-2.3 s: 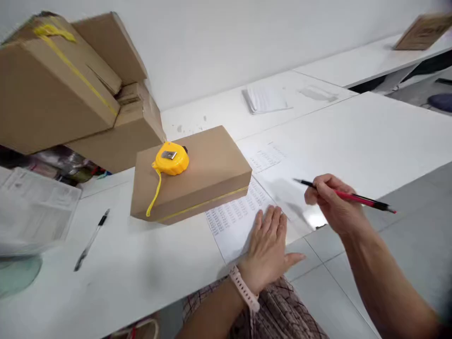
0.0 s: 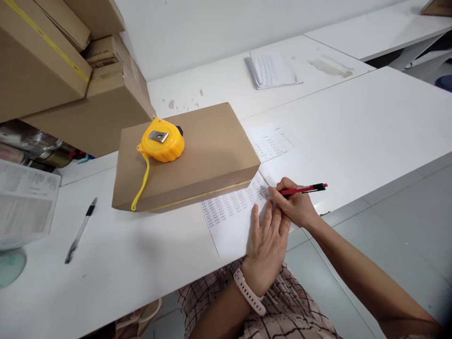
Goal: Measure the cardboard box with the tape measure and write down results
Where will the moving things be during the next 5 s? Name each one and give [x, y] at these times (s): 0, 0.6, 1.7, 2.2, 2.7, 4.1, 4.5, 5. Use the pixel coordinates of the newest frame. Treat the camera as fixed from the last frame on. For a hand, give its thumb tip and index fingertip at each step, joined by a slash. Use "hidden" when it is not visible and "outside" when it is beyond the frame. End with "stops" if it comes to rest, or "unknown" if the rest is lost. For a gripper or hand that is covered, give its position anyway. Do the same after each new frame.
yellow tape measure: [163, 140] [163, 140] [163, 140] [163, 140] [163, 140] [170, 139] [218, 195] [201, 202]
left hand: [281, 231]/[286, 207] [282, 231]/[287, 207] [281, 231]/[287, 208] [281, 232]/[287, 208] [282, 231]/[287, 207] [183, 150]/[167, 125] [237, 269]/[210, 182] [206, 254]/[195, 189]
right hand: [268, 188]/[280, 197] [268, 188]/[281, 197] [272, 187]/[282, 197] [272, 186]/[283, 195] [273, 186]/[284, 195] [298, 165]/[287, 158] [308, 197]/[263, 186] [249, 201]/[221, 207]

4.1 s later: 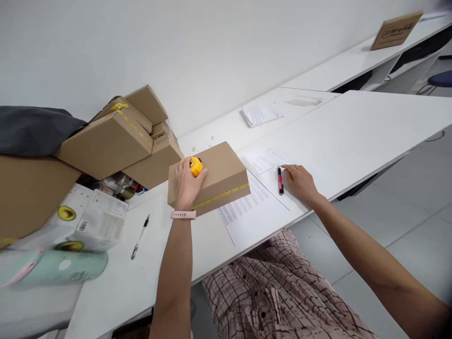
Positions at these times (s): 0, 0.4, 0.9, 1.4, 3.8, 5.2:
yellow tape measure: [196, 167] [225, 190] [216, 198] [137, 189] [152, 208] hidden
left hand: [203, 169]/[195, 157] [223, 193]/[215, 175] [214, 199]/[210, 182] [123, 185]/[125, 181] [133, 211]/[141, 205] unknown
right hand: [287, 171]/[280, 168] [263, 176]/[247, 178] [233, 180]/[223, 189] [237, 139]/[248, 143] [223, 140]/[228, 147] [190, 158]/[202, 159]

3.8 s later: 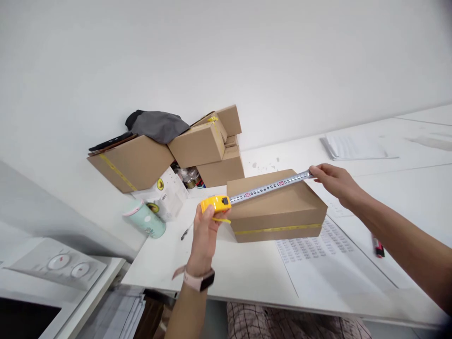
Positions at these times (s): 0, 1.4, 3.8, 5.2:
yellow tape measure: [215, 204] hidden hidden [303, 287]
cardboard box with yellow tape: [275, 207] [275, 207] [269, 192] [270, 204]
right hand: [306, 166]/[309, 175] [260, 172]/[271, 178] [286, 165]/[266, 163] [282, 207]/[285, 190]

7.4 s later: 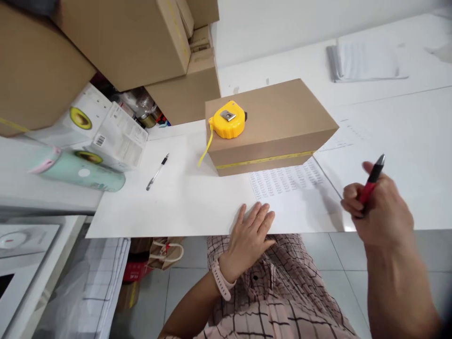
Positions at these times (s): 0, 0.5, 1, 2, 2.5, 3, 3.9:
red and black pen: [369, 186] [319, 210] [293, 200] [290, 204] [291, 203] [292, 203] [295, 198]
left hand: [279, 243]/[275, 214] [274, 234]/[269, 214] stops
right hand: [361, 177]/[358, 163] [311, 211]/[298, 212] [260, 195]/[268, 199] [262, 196]/[273, 207] [263, 196]/[274, 207] stops

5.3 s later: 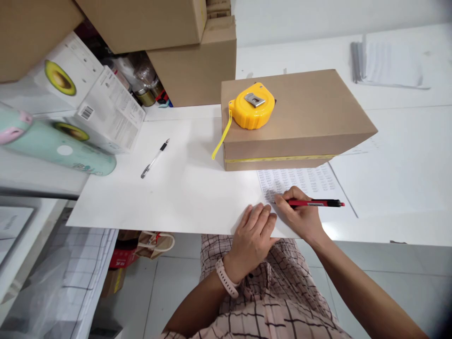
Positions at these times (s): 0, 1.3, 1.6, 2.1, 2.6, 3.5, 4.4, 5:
red and black pen: [309, 202] [310, 202] [331, 211] [362, 185] stops
yellow tape measure: [253, 106] [253, 106] [253, 106] [253, 106] [259, 100] [191, 94] [197, 101] [329, 253]
left hand: [283, 236]/[274, 215] [283, 235]/[274, 214] [282, 235]/[275, 214] [274, 215]/[268, 196] [271, 117]/[257, 79] [191, 71]/[168, 67] [196, 76]/[197, 94] [349, 268]/[318, 220]
right hand: [275, 195]/[287, 206] [277, 195]/[287, 206] [298, 190]/[302, 194] [365, 186]/[353, 170] [373, 182]/[363, 172] [421, 52]/[422, 68] [340, 86]/[333, 106] [296, 61]/[294, 77]

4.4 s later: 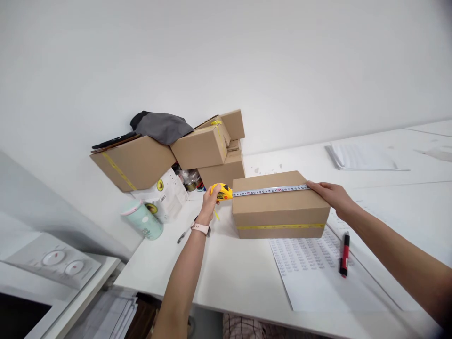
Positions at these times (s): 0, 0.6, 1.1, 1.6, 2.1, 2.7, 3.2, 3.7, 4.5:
yellow tape measure: [222, 192] [315, 305] [318, 271] [272, 274] [231, 229] [304, 293] [315, 310] [299, 245] [298, 255]
cardboard box with yellow tape: [279, 205] [279, 205] [279, 205] [279, 205] [281, 205] [277, 196] [276, 196] [275, 199] [275, 203]
left hand: [222, 183]/[222, 188] [316, 307]/[310, 279] [306, 255]/[315, 256] [278, 271]/[268, 244] [236, 225]/[232, 215] [326, 311]/[305, 277] [339, 335]/[309, 283] [314, 251]/[298, 232] [317, 270]/[297, 239]
right hand: [305, 181]/[309, 191] [271, 173]/[275, 178] [266, 172]/[273, 179] [297, 151]/[290, 161] [315, 182]/[310, 180] [300, 168]/[285, 159] [299, 170]/[276, 166] [299, 173]/[277, 168] [292, 174]/[282, 166]

